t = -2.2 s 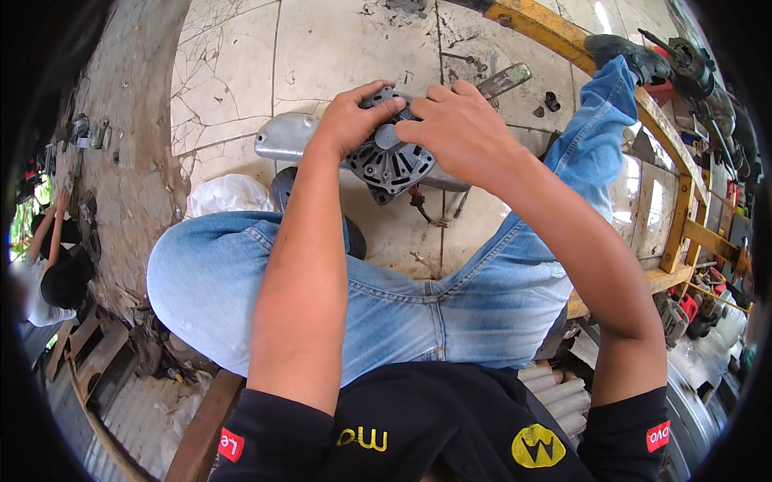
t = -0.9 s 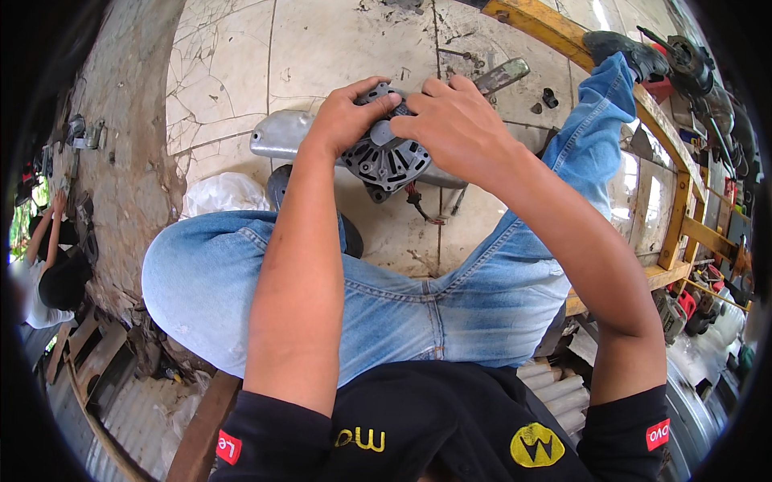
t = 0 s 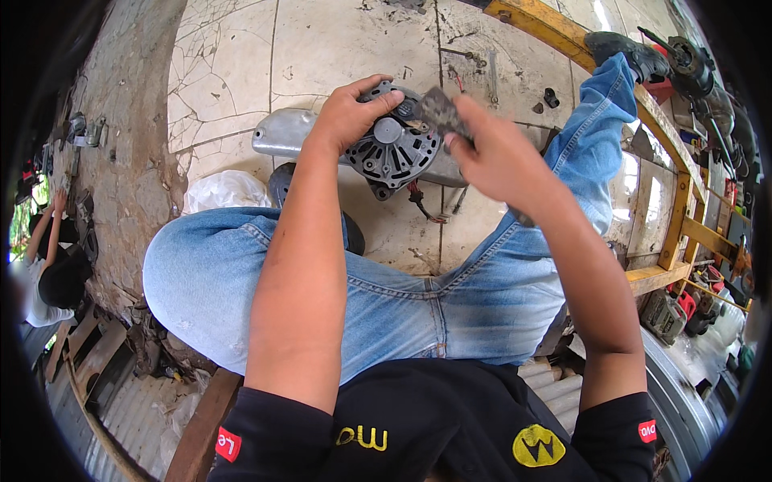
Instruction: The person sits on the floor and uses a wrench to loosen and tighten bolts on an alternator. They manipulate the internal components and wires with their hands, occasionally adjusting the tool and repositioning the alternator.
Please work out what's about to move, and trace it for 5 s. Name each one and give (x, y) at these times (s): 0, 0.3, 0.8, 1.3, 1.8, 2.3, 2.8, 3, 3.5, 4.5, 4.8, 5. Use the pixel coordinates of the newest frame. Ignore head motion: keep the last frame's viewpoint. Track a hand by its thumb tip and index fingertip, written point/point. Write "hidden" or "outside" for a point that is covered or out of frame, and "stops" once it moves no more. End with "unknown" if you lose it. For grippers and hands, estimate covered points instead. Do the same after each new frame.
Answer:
metal scraper with dark handle: (474, 152) (460, 188) (448, 183) (439, 190) (419, 193) (436, 187) (434, 188) (435, 187) (437, 189) (433, 187) (426, 190) (421, 193)
right hand: (455, 140)/(456, 123) (438, 164)/(444, 160) (437, 187)/(438, 170) (441, 195)/(433, 178) (423, 199)/(412, 175) (429, 187)/(415, 161) (427, 189)/(419, 162) (426, 190)/(419, 160) (431, 194)/(423, 163) (428, 197)/(420, 164) (422, 200)/(419, 164) (420, 203)/(413, 167)

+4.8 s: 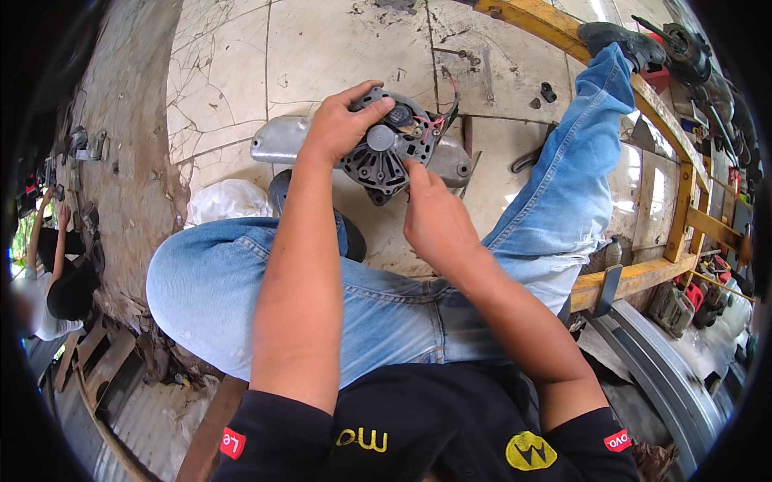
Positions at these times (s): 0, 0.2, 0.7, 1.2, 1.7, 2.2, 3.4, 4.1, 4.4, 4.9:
metal scraper with dark handle: (420, 193) (414, 196) (453, 173) (448, 172) (463, 174) (449, 195) (445, 186) (484, 195) (485, 197) (468, 192)
left hand: (392, 103)/(380, 88) (394, 105)/(382, 90) (397, 106)/(386, 91) (399, 107)/(386, 90) (397, 106)/(384, 89) (398, 105)/(382, 89) (390, 101)/(376, 89) (379, 94)/(362, 87) (373, 90)/(354, 90) (366, 89)/(349, 90)
right hand: (416, 203)/(411, 168) (414, 206)/(405, 171) (438, 170)/(443, 154) (442, 175)/(442, 161) (449, 166)/(457, 154) (430, 173)/(439, 173) (431, 163)/(447, 106) (458, 172)/(490, 132) (453, 170)/(478, 135) (452, 163)/(453, 153)

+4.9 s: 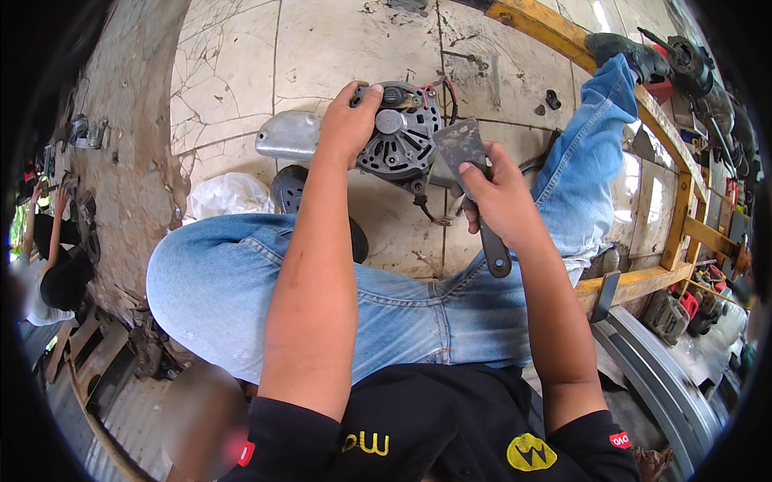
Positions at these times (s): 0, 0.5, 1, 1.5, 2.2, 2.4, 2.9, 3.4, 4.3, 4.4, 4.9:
grey metal alternator with wires: (396, 133) (396, 134) (400, 145) (401, 147) stops
metal scraper with dark handle: (478, 193) (483, 175) (480, 149) (473, 154) (472, 157) (477, 159) (482, 161) (481, 167) stops
left hand: (380, 86)/(361, 87) (383, 86)/(365, 87) (418, 107)/(396, 88) (425, 112)/(403, 89) (430, 118)/(409, 95) stops
right hand: (464, 164)/(464, 154) (466, 150)/(473, 143) (434, 161)/(450, 139) (429, 169)/(443, 149) (431, 176)/(447, 157) (433, 176)/(451, 158) stops

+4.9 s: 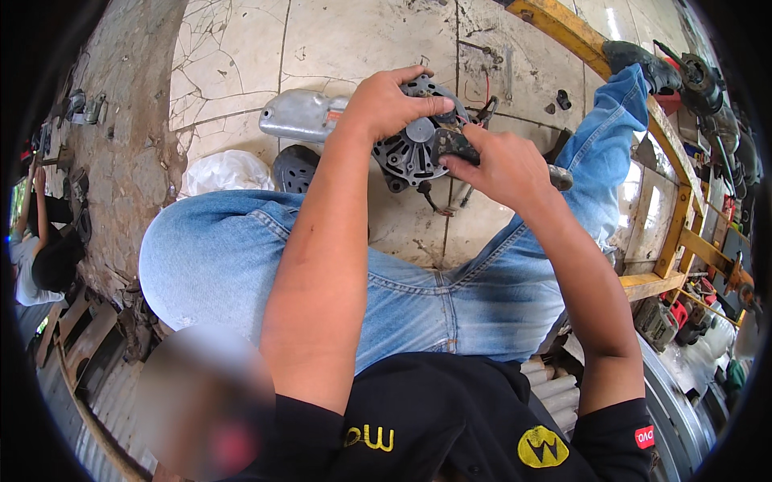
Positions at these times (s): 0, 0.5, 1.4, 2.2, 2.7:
right hand: (448, 163)/(470, 148) (448, 167)/(465, 148) (445, 167)/(472, 155) (446, 175)/(472, 165) (444, 170)/(470, 157)

